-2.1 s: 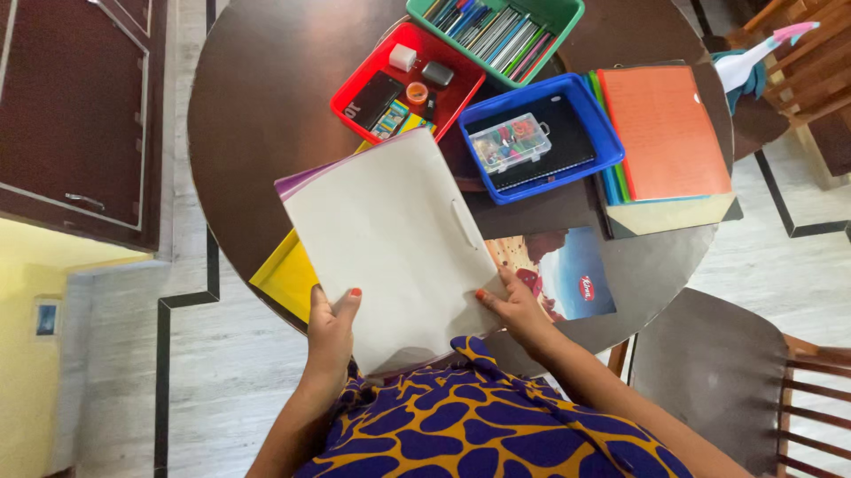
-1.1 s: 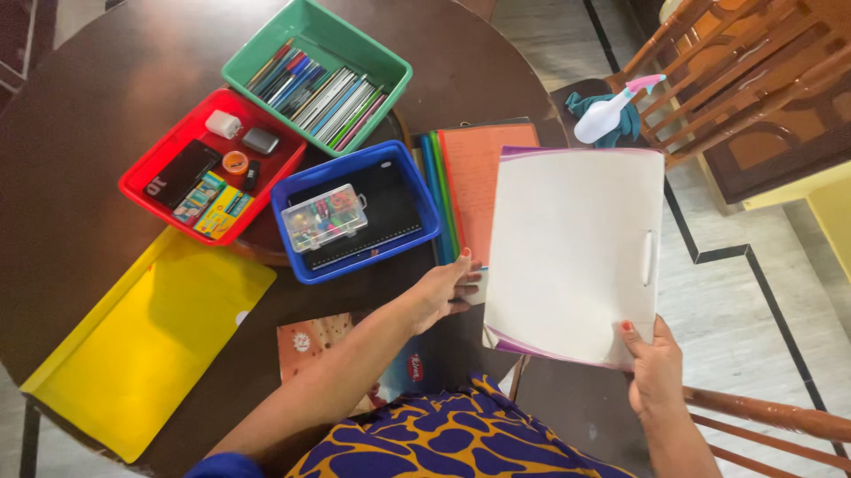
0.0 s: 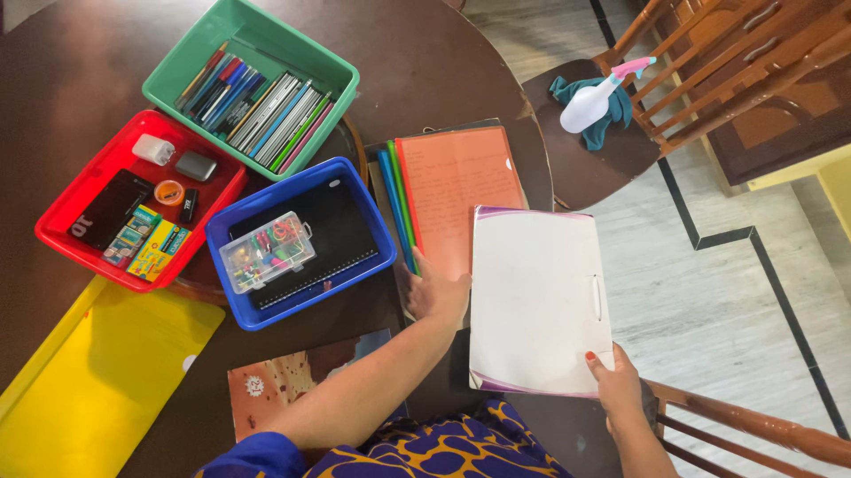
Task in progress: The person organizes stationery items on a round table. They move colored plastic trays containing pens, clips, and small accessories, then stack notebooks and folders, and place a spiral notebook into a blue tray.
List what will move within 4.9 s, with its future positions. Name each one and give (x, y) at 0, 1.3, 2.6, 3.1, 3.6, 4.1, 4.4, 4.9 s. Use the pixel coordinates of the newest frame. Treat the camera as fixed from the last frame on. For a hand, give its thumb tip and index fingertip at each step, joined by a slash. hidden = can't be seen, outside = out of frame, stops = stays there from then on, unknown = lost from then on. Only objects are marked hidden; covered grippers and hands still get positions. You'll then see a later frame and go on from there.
white file folder with purple trim: (537, 300) (404, 155) stops
bunch of orange, green and blue folders: (452, 193) (453, 118) (482, 222) (474, 226) (468, 223) (474, 225) (472, 230) (468, 230)
left hand: (467, 279)/(407, 247) (464, 185)/(450, 161) (435, 274)/(410, 239) (432, 285)/(410, 254) (441, 291)/(403, 257) (443, 300)/(413, 262) (436, 298)/(404, 261) (438, 310)/(404, 273)
right hand: (589, 353)/(595, 343) (441, 283)/(435, 260) (522, 264)/(531, 251) (516, 265)/(535, 247) (517, 259)/(529, 243) (529, 259)/(535, 240) (522, 262)/(530, 245) (524, 258)/(530, 244)

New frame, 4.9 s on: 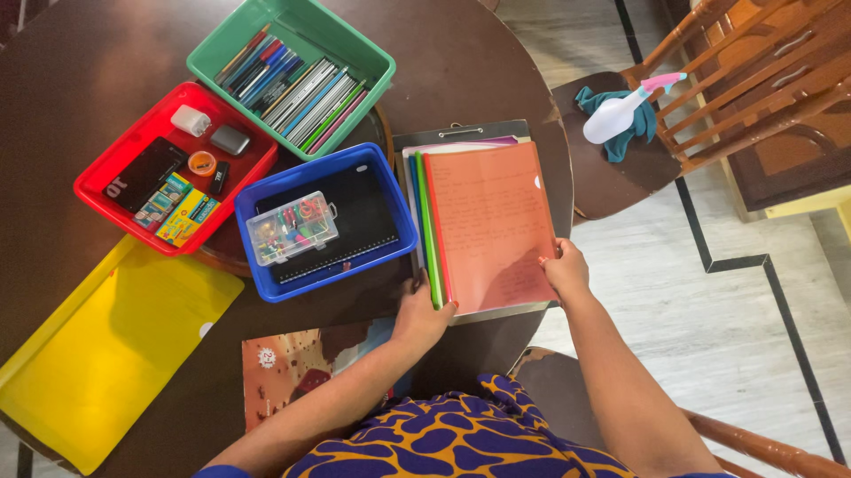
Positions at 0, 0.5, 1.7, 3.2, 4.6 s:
yellow plastic folder: (117, 351) (117, 351) (117, 351) (117, 351) (147, 354)
left hand: (454, 305)/(422, 266) (457, 316)/(423, 269) (454, 321)/(427, 265) (359, 345)/(346, 279) (90, 378)/(96, 356)
right hand: (540, 260)/(547, 247) (538, 259)/(548, 245) (543, 271)/(555, 244) (409, 269)/(417, 231) (185, 446)/(181, 414)

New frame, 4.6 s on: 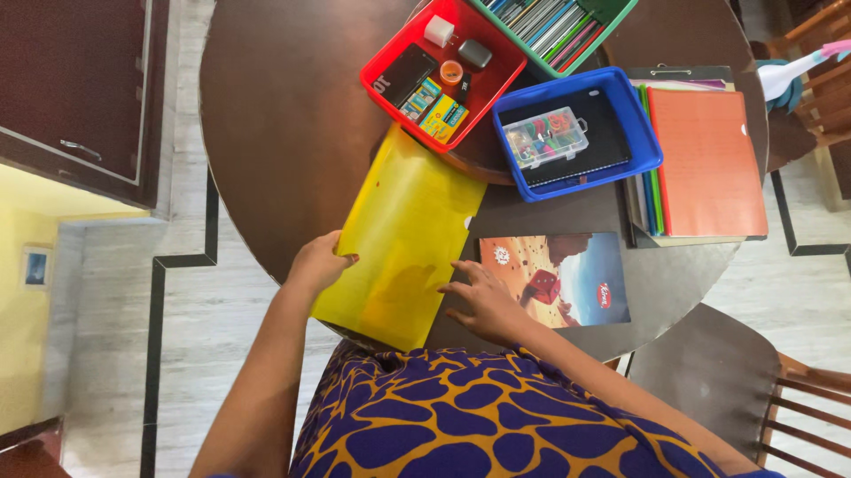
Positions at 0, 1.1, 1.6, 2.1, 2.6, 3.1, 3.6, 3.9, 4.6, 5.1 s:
bunch of orange, green and blue folders: (702, 162) (702, 162) (702, 162) (702, 162) (702, 162) (702, 162) (702, 162) (702, 162) (718, 152) (784, 161)
yellow plastic folder: (402, 239) (457, 255) (485, 266) (508, 151) (622, 193) (651, 233) (666, 240) (620, 164) (652, 124) (785, 96)
left hand: (357, 255)/(350, 239) (414, 302)/(415, 276) (447, 299)/(450, 270) (432, 242)/(427, 208) (494, 249)/(501, 223) (561, 256)/(560, 238) (563, 248)/(566, 233) (569, 225)/(557, 214) (620, 206)/(610, 196) (743, 138)/(728, 130)
right hand: (450, 317)/(442, 291) (495, 248)/(511, 213) (524, 242)/(531, 233) (483, 286)/(478, 277) (607, 223)/(615, 189) (656, 250)/(652, 232) (691, 273)/(693, 282) (683, 233)/(690, 213) (674, 219)/(669, 187) (763, 189)/(768, 171)

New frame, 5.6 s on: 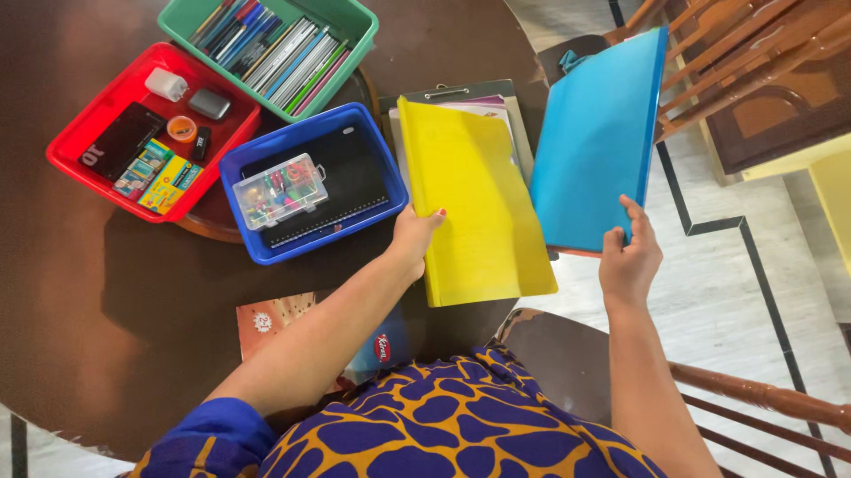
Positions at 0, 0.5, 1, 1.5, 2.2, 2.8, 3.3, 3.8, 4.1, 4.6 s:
bunch of orange, green and blue folders: (601, 146) (567, 114) (497, 196) (499, 186) (491, 180) stops
yellow plastic folder: (472, 202) (471, 180) (423, 161) (420, 177) (414, 172) stops
left hand: (442, 211)/(439, 199) (441, 198)/(430, 190) (439, 239)/(420, 213) (427, 267)/(426, 221) (435, 283)/(434, 227) (437, 290)/(438, 232) (434, 285)/(433, 227) (435, 284)/(432, 226) (432, 285)/(431, 227) (428, 297)/(432, 237)
right hand: (619, 231)/(624, 201) (588, 230)/(576, 200) (474, 272)/(451, 227) (450, 264)/(447, 214) (443, 273)/(440, 220) (459, 259)/(455, 224) (460, 267)/(456, 223) (466, 273)/(455, 227) (463, 272)/(454, 225) (459, 276)/(454, 225)

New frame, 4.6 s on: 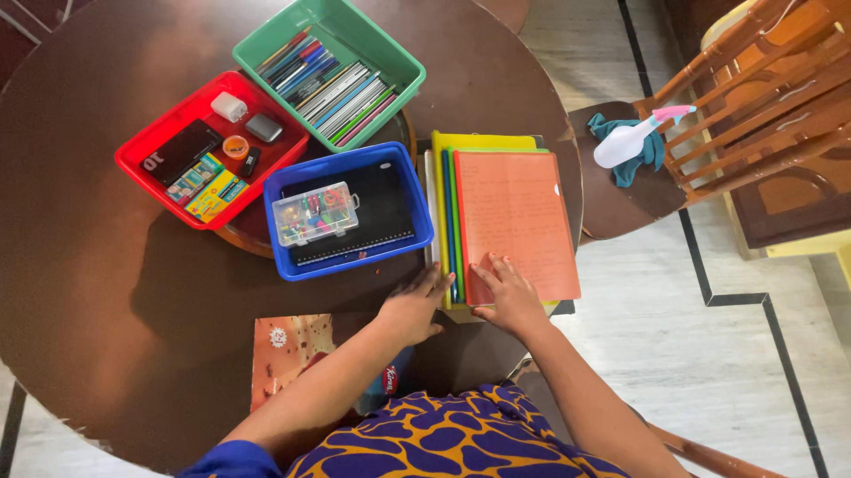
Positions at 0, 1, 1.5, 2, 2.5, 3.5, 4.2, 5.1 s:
white file folder with purple trim: (431, 199) (431, 199) (431, 199) (431, 199) (431, 199) (431, 199) (439, 242) (429, 227)
bunch of orange, green and blue folders: (513, 227) (513, 227) (513, 227) (513, 227) (513, 227) (513, 227) (469, 256) (452, 254)
yellow plastic folder: (441, 212) (441, 212) (441, 212) (441, 212) (441, 212) (441, 212) (488, 164) (493, 175)
notebook with red dice cover: (312, 356) (354, 380) (425, 317) (477, 233) (521, 228) (517, 239) (525, 266) (506, 277)
clipboard with black corners: (465, 316) (465, 316) (465, 316) (465, 316) (465, 316) (506, 313) (502, 347) (469, 355)
left hand: (442, 333)/(452, 274) (357, 377)/(348, 361) (414, 292)/(408, 279) (449, 205)/(449, 207) (488, 281)/(475, 247) (447, 289)/(411, 270) (447, 291)/(413, 282) (439, 344)/(424, 276)
right hand: (474, 316)/(475, 266) (418, 352)/(414, 311) (475, 308)/(529, 277) (502, 298)/(513, 286) (556, 276)/(565, 265) (543, 282)/(575, 268) (549, 310)/(552, 301) (518, 324)/(543, 334)

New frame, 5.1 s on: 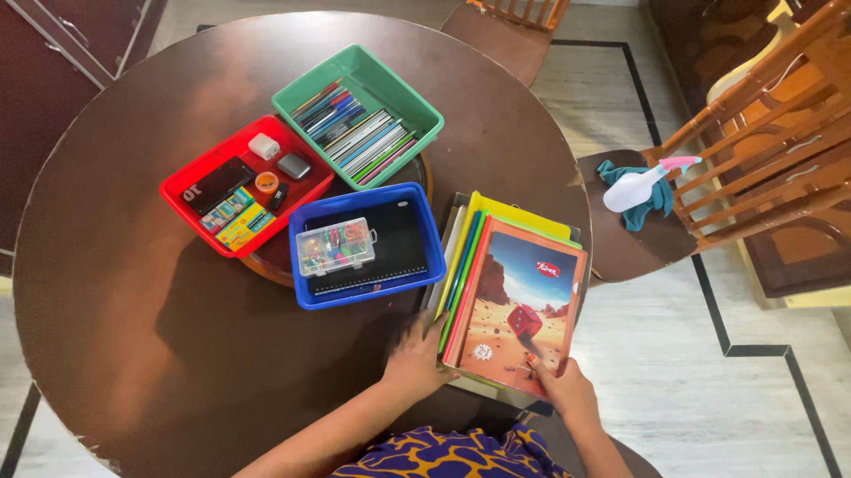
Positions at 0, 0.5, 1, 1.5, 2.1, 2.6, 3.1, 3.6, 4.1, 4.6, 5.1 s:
white file folder with purple trim: (447, 263) (444, 278) (450, 272) (451, 270) (457, 259) (454, 210) (442, 187) stops
bunch of orange, green and blue folders: (467, 289) (473, 290) (480, 286) (481, 287) (481, 289) (475, 247) (472, 229) stops
yellow plastic folder: (505, 215) (508, 216) (499, 205) (513, 213) (517, 211) (501, 173) (486, 160) stops
notebook with red dice cover: (520, 312) (526, 317) (530, 320) (527, 318) (530, 311) (525, 261) (521, 238) stops
clipboard with black corners: (485, 389) (502, 397) (503, 388) (501, 390) (486, 382) (494, 332) (497, 310) stops
left hand: (454, 378)/(440, 311) (463, 398)/(484, 383) (459, 398)/(471, 389) (455, 390)/(462, 386) (433, 373)/(433, 346) (444, 332)/(437, 309) (422, 331)/(399, 294) (495, 454)/(519, 437) (300, 427)/(305, 375) (71, 420)/outside (274, 413)/(273, 358)
right hand: (532, 361)/(557, 372) (553, 294)/(571, 304) (500, 251)/(517, 202) (542, 260)/(565, 241) (526, 398)/(567, 363) (536, 352)/(571, 313) (549, 332)/(580, 298) (546, 398)/(569, 381) (355, 423)/(375, 373) (502, 408)/(550, 407) (228, 449)/(248, 395)

